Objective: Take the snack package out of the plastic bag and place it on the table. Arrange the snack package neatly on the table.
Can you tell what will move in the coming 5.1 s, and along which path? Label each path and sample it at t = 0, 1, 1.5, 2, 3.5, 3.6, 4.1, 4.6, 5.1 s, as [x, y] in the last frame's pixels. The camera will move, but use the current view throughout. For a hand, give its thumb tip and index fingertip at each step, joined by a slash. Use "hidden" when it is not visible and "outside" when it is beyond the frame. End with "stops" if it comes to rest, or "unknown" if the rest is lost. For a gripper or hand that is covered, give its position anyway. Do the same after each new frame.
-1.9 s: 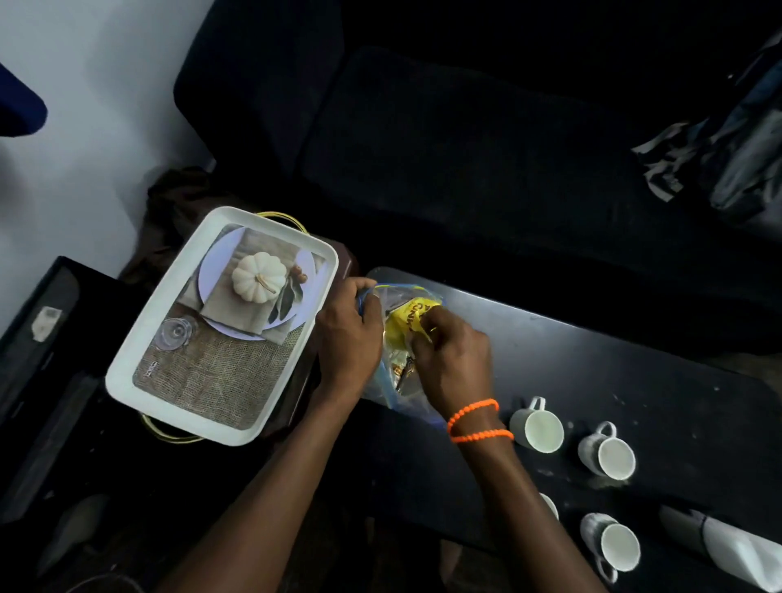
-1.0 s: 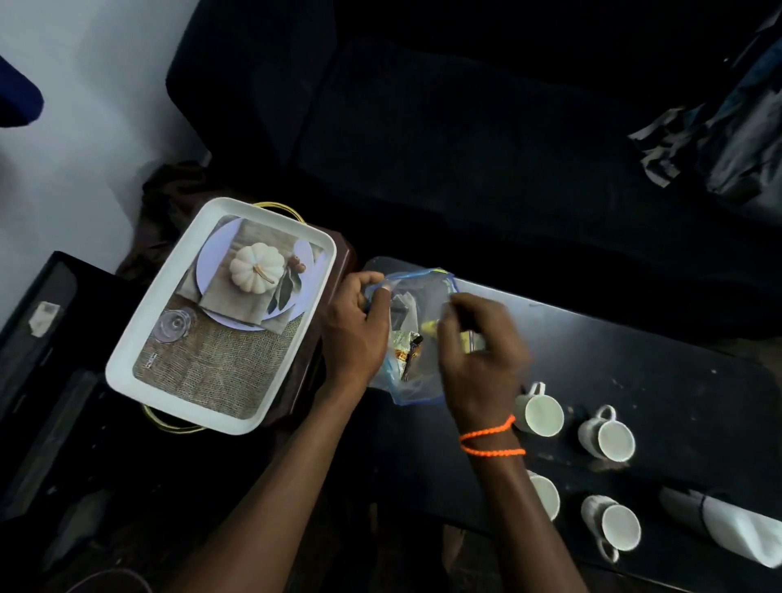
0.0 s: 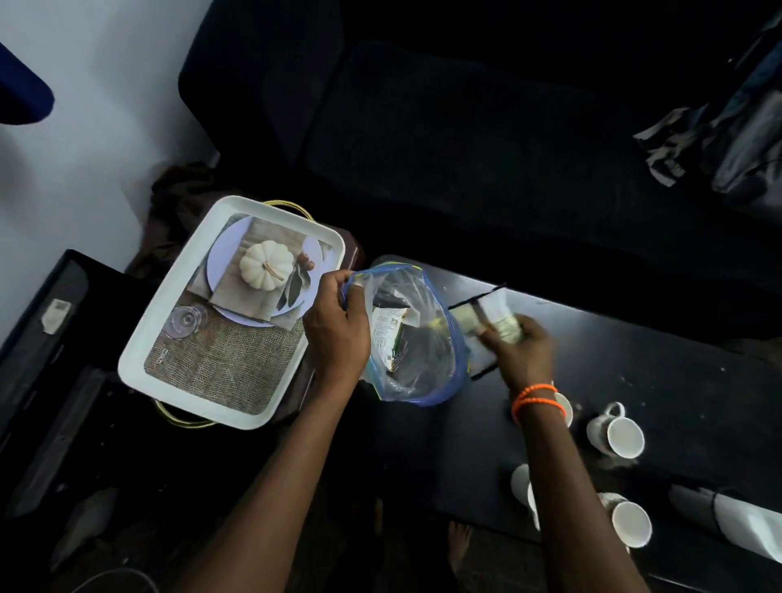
clear zip bag with blue seal: [408, 334] [397, 339] [385, 347] [505, 388] outside outside outside outside hidden
green snack packet: [387, 335] [396, 317] [476, 334] hidden hidden hidden hidden [581, 342] [478, 318]
maroon snack packet with cream back: [486, 323] [441, 338] [422, 344] stops
left hand: [350, 286]/[354, 280] [362, 292]/[368, 292] [332, 296]/[341, 296] [560, 331]/[572, 352] outside outside outside [712, 344]/[721, 342] [447, 302]/[451, 324]
right hand: [477, 334]/[494, 327] [402, 336]/[407, 315] [476, 345]/[489, 338] [525, 387]/[521, 348] outside outside outside [727, 376]/[752, 348] [454, 334]/[463, 320]

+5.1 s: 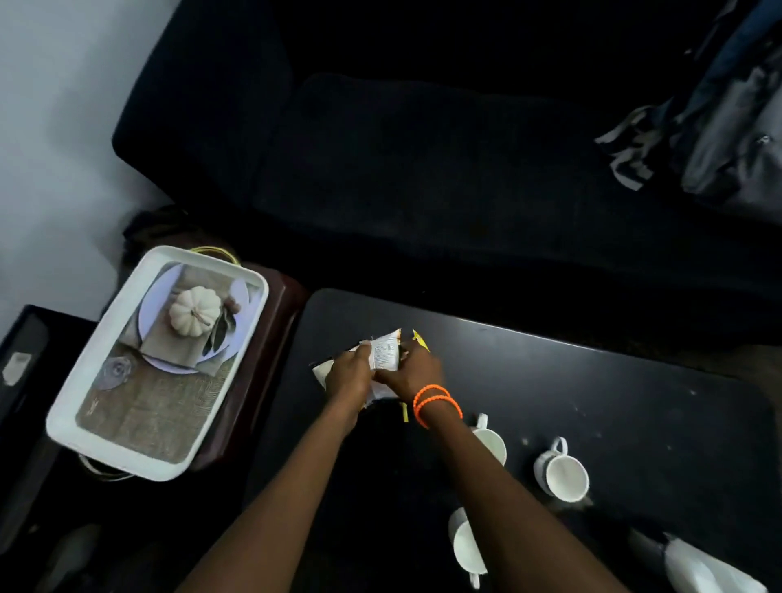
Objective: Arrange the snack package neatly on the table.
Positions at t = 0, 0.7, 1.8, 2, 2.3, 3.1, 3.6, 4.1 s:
yellow snack packet: [415, 355] [415, 355] [415, 355] [414, 371] [414, 370] [581, 372] [586, 402] [598, 400]
green snack packet: [384, 358] [502, 348] [506, 367] [513, 380] stops
left hand: [363, 340]/[375, 361] [498, 363]/[484, 343] [477, 341]/[475, 327] [408, 341]/[399, 331] [407, 340]/[413, 334] [581, 375]/[565, 355] [569, 414]/[581, 370] [585, 417]/[602, 372]
right hand: [371, 373]/[386, 356] [525, 374]/[513, 353] [494, 360]/[499, 346] [413, 361]/[438, 369] [408, 367]/[417, 370] [592, 362]/[597, 355] [595, 410]/[613, 391] [596, 426]/[615, 381]

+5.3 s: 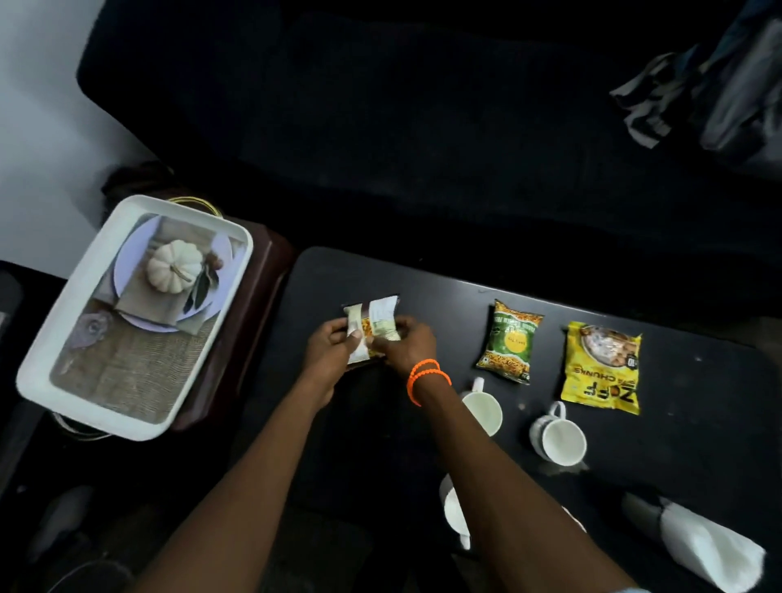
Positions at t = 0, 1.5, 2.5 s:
maroon snack packet with cream back: [370, 329] [428, 324] [434, 325]
left hand: [360, 337]/[354, 327] [413, 312]/[406, 298] [425, 320]/[412, 307]
right hand: [370, 346]/[382, 330] [426, 340]/[434, 301] [440, 332]/[453, 304]

